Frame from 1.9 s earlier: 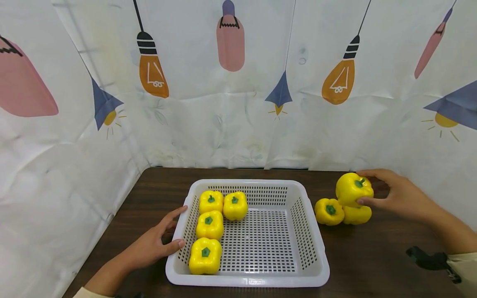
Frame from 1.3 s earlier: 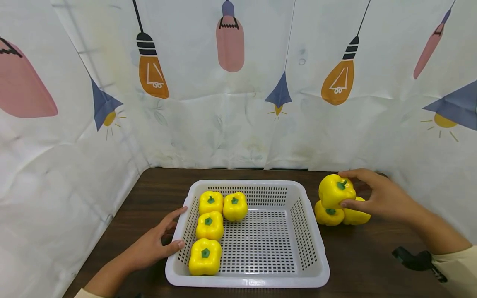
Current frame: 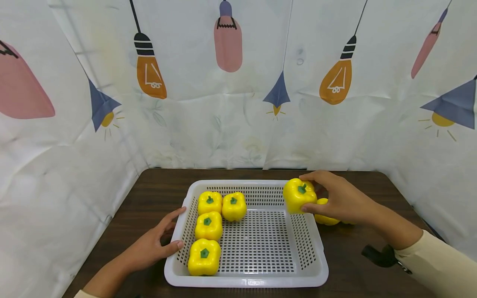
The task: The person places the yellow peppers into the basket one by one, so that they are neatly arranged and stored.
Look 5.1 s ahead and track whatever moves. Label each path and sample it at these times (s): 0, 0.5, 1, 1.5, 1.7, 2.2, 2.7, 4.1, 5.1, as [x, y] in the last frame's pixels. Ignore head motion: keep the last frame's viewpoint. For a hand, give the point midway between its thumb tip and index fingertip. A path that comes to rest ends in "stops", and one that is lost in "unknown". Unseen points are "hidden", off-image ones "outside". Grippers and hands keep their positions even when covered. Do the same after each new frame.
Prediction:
yellow bell pepper: [300, 195] [285, 195] [272, 197] [261, 201] [257, 203] [248, 212] [242, 220] [234, 226] [233, 228]
right hand: [295, 196] [280, 196] [267, 197] [254, 202] [249, 204] [240, 212] [234, 220] [225, 228] [225, 232]

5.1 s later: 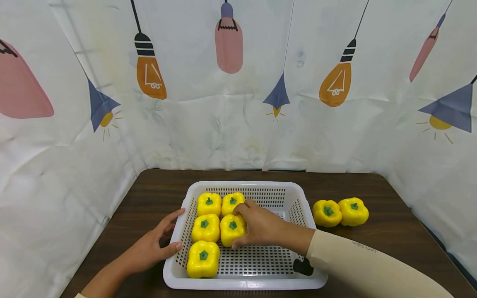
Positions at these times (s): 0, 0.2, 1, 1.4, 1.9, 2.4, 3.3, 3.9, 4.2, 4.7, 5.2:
right hand: [225, 233] [227, 231] [249, 211] [268, 209] [286, 208] [308, 206] [340, 205] [350, 208] [349, 210] [351, 210] [357, 206]

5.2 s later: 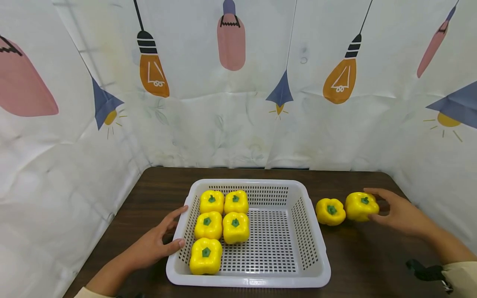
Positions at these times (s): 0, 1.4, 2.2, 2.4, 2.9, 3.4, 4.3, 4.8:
yellow bell pepper: [361, 206] [351, 199] [332, 207] [328, 209] [313, 215] [298, 225] [278, 238] [266, 244]
right hand: [361, 205] [352, 200] [333, 208] [327, 210] [311, 216] [297, 226] [275, 241] [261, 246]

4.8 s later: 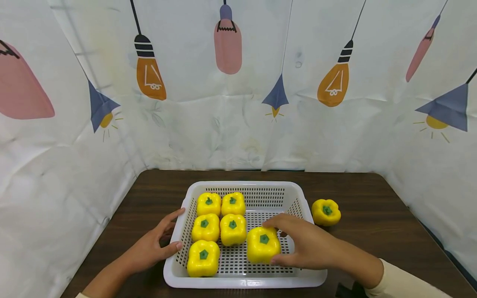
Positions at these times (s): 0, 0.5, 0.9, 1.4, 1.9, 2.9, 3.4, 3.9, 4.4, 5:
yellow bell pepper: [263, 245] [254, 248] [246, 252] [239, 255] [235, 257] stops
right hand: [259, 247] [249, 250] [241, 254] [233, 257] [229, 259] [227, 260] [228, 259] [249, 245] [274, 231] [302, 216]

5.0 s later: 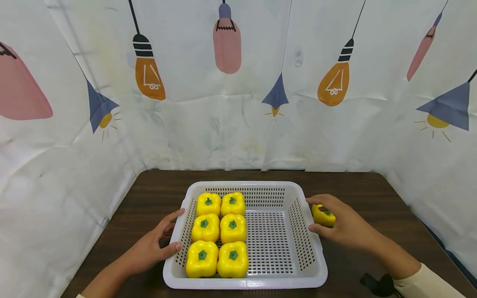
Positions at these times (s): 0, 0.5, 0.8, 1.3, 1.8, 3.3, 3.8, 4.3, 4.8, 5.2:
darker yellow bell pepper: [323, 214] [323, 214] [323, 214] [325, 212] [326, 212] [326, 200] [321, 201] [307, 209] [296, 219] [287, 226]
right hand: [302, 217] [315, 211] [320, 211] [322, 212] [321, 213] [321, 203] [317, 203] [303, 212] [290, 224] [281, 231]

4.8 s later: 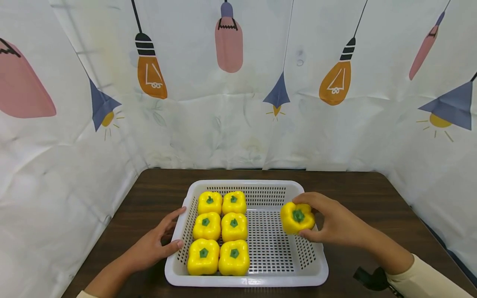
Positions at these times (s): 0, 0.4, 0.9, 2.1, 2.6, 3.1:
darker yellow bell pepper: [297, 218] [288, 225] [280, 233] [267, 247] [265, 250] [265, 251]
right hand: [291, 222] [282, 230] [273, 238] [257, 251] [255, 253] [255, 254]

